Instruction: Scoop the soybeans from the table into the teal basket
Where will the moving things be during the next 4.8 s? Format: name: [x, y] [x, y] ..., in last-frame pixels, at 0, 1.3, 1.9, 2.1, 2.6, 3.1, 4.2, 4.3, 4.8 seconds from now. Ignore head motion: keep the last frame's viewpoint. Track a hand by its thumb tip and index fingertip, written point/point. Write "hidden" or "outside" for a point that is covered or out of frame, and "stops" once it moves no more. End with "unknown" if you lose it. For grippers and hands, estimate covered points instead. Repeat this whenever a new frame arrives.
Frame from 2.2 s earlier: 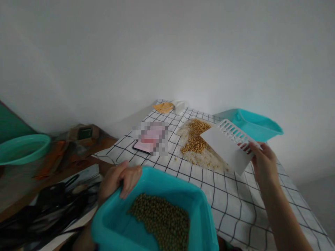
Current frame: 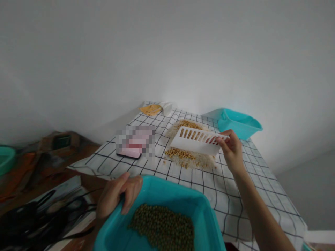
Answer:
white slotted plastic scraper: [198, 141] [178, 140] [182, 144] [191, 130] [210, 149] [205, 150] [219, 162] stops
teal basket with soybeans: [160, 222] [160, 221] [160, 223] [160, 225] [160, 226] [160, 226] [170, 230] stops
left hand: [129, 173]/[123, 218] [127, 174]/[121, 218] [128, 174]/[121, 217] [128, 174]/[122, 218] [128, 173]/[119, 215] [129, 172]/[120, 215] [136, 174]/[129, 219] stops
right hand: [216, 138]/[219, 140] [194, 129]/[195, 131] [201, 131]/[202, 133] [212, 126]/[214, 127] [230, 144]/[233, 149] [225, 147]/[228, 151] [238, 155]/[241, 158] [238, 155]/[241, 158] [235, 155]/[239, 160]

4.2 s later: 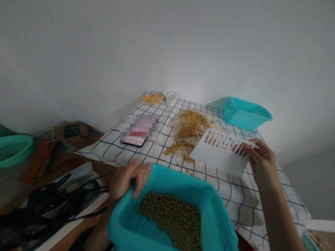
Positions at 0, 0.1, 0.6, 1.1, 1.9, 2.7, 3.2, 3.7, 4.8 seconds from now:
white slotted plastic scraper: [222, 151] [222, 152] [220, 152] [214, 155] [201, 158] [201, 153] [204, 147] [203, 153] [212, 148]
teal basket with soybeans: [172, 212] [171, 212] [171, 212] [171, 212] [171, 212] [172, 212] [169, 211] [159, 208] [158, 208]
pile of yellow soybeans: [188, 131] [188, 131] [189, 131] [188, 130] [190, 127] [186, 123] stops
left hand: [138, 159]/[133, 201] [139, 160]/[133, 201] [137, 159]/[132, 200] [138, 160]/[133, 200] [138, 160]/[131, 201] [137, 159]/[132, 199] [135, 158]/[129, 198] [125, 155]/[118, 195] [125, 155]/[119, 196]
right hand: [243, 144]/[246, 147] [244, 144]/[247, 148] [240, 145]/[244, 149] [232, 145]/[234, 150] [215, 147]/[218, 149] [221, 141]/[223, 146] [224, 138]/[227, 143] [222, 143]/[226, 148] [231, 142]/[234, 146]

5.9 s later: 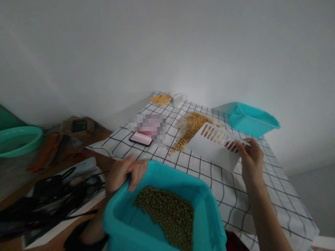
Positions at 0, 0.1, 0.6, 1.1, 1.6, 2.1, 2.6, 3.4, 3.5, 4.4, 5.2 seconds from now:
white slotted plastic scraper: [216, 145] [217, 145] [221, 147] [219, 147] [218, 157] [209, 161] [208, 155] [203, 153] [206, 152] [201, 148] [198, 148]
teal basket with soybeans: [165, 207] [165, 207] [164, 207] [164, 207] [172, 210] [172, 210] [168, 208] [167, 207] [164, 207] [162, 206] [158, 205]
pile of yellow soybeans: [192, 128] [193, 128] [193, 128] [194, 128] [195, 126] [195, 126] [195, 126] [196, 123] [194, 123] [197, 123] [197, 122]
left hand: [134, 153]/[128, 191] [135, 154]/[128, 192] [135, 154]/[128, 192] [135, 155]/[127, 193] [142, 156]/[135, 195] [141, 157]/[135, 197] [136, 156]/[131, 195] [135, 155]/[129, 193] [134, 154]/[127, 192] [129, 153]/[123, 192] [126, 153]/[119, 191]
right hand: [236, 141]/[239, 145] [236, 140]/[239, 144] [242, 143]/[245, 146] [241, 144]/[243, 147] [240, 151]/[242, 155] [232, 150]/[234, 155] [230, 149]/[232, 153] [224, 146]/[226, 150] [226, 146]/[228, 150] [221, 142]/[223, 146] [220, 143]/[222, 146]

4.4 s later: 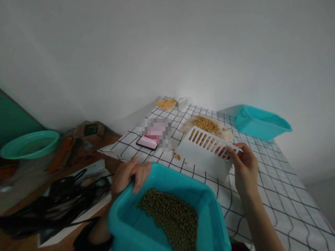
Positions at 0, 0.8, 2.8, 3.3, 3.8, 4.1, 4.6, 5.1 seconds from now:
white slotted plastic scraper: [207, 151] [204, 152] [197, 155] [218, 143] [209, 163] [213, 161] [241, 150] [223, 120]
teal basket with soybeans: [168, 210] [164, 209] [163, 209] [162, 207] [169, 211] [173, 214] [183, 214] [174, 207]
left hand: [137, 157]/[131, 194] [134, 156]/[127, 194] [131, 155]/[127, 188] [132, 157]/[124, 195] unknown
right hand: [228, 146]/[230, 150] [226, 147]/[229, 150] [217, 145]/[219, 149] [240, 141]/[242, 146] [228, 152]/[230, 157] [236, 152]/[237, 156] [267, 150]/[270, 156] [244, 116]/[246, 119]

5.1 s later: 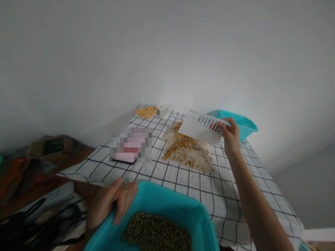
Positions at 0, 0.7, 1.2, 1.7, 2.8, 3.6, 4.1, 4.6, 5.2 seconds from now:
white slotted plastic scraper: [202, 127] [170, 138] [187, 139] [193, 126] [199, 174] [193, 176] [209, 161] [208, 164] [202, 165]
teal basket with soybeans: [155, 227] [156, 226] [156, 225] [156, 227] [171, 238] [178, 242] [174, 238] [159, 237] [155, 239]
right hand: [218, 122]/[221, 124] [184, 121]/[184, 122] [201, 124]/[201, 125] [212, 121]/[214, 122] [217, 161]/[219, 164] [215, 166]/[217, 171] [232, 157]/[233, 162] [228, 159]/[228, 162] [222, 159]/[224, 162]

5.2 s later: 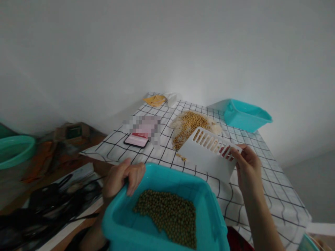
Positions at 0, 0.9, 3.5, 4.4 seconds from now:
white slotted plastic scraper: [209, 152] [194, 161] [206, 143] [201, 140]
teal basket with soybeans: [165, 211] [163, 208] [149, 206] [155, 206]
left hand: [132, 157]/[126, 198] [131, 156]/[126, 195] [117, 154]/[109, 192] [128, 155]/[119, 193]
right hand: [231, 147]/[232, 151] [210, 147]/[213, 151] [226, 140]/[228, 144] [221, 136]/[222, 139]

